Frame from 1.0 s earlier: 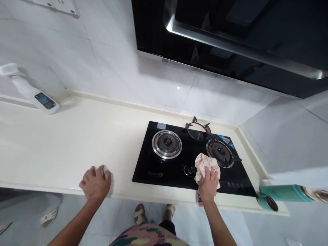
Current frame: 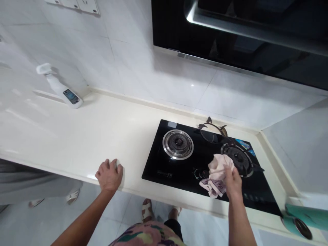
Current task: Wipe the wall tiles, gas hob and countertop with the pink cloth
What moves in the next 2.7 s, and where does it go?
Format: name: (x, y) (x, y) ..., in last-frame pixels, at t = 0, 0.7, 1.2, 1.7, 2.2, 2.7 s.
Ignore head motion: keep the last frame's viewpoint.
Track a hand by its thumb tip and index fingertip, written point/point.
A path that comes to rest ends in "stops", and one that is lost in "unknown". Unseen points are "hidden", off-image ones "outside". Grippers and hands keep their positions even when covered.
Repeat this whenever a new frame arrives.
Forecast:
pink cloth: (218, 175) (212, 174) (215, 170) (206, 168) (198, 166) (217, 148)
right hand: (223, 166)/(223, 164) (214, 182)/(209, 175) (220, 164)/(225, 163) unknown

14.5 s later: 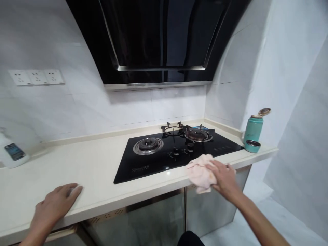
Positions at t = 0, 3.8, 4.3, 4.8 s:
pink cloth: (204, 172) (127, 199) (156, 173) (32, 218)
left hand: (78, 185)/(77, 187) (139, 196)/(135, 176) (159, 170)/(156, 159) (41, 205)/(34, 200)
right hand: (215, 181)/(207, 167) (175, 165)/(176, 162) (174, 166)/(175, 164) (173, 169)/(173, 165)

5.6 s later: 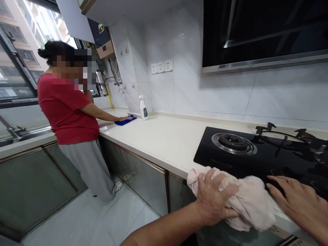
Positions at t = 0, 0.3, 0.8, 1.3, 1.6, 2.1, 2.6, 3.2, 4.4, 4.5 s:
pink cloth: (238, 198) (206, 193) (148, 160) (193, 184) (255, 215) (253, 214) (237, 199) (221, 191) (227, 187) (230, 190)
left hand: (236, 213)/(231, 185) (200, 194)/(203, 186) (145, 157)/(147, 149) (189, 182)/(191, 169) (245, 218)/(257, 197) (253, 208)/(257, 192) (195, 156)/(195, 151) (192, 152)/(191, 151) stops
right hand: (270, 184)/(267, 179) (270, 183)/(268, 179) (270, 183)/(266, 178) (269, 182)/(266, 176) (267, 181)/(264, 176) (259, 189)/(250, 182) (211, 189)/(218, 170) (217, 192)/(219, 173) (214, 185)/(220, 172) (220, 191)/(224, 177)

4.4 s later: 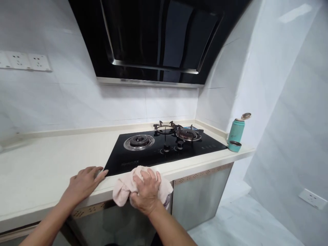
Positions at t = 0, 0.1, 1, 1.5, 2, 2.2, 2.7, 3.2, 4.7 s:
pink cloth: (141, 186) (143, 187) (197, 172) (123, 194) (191, 166) (201, 161) (182, 172) (124, 190) (181, 170)
left hand: (103, 175)/(105, 171) (103, 174)/(104, 171) (107, 174)/(106, 173) (101, 176)/(102, 177) stops
right hand: (131, 193)/(134, 177) (136, 194)/(137, 180) (191, 158)/(192, 157) (107, 176)/(111, 171) (185, 150)/(187, 150) (196, 145)/(202, 144) (163, 162)/(169, 156) (96, 197)/(95, 183) (182, 179)/(179, 167)

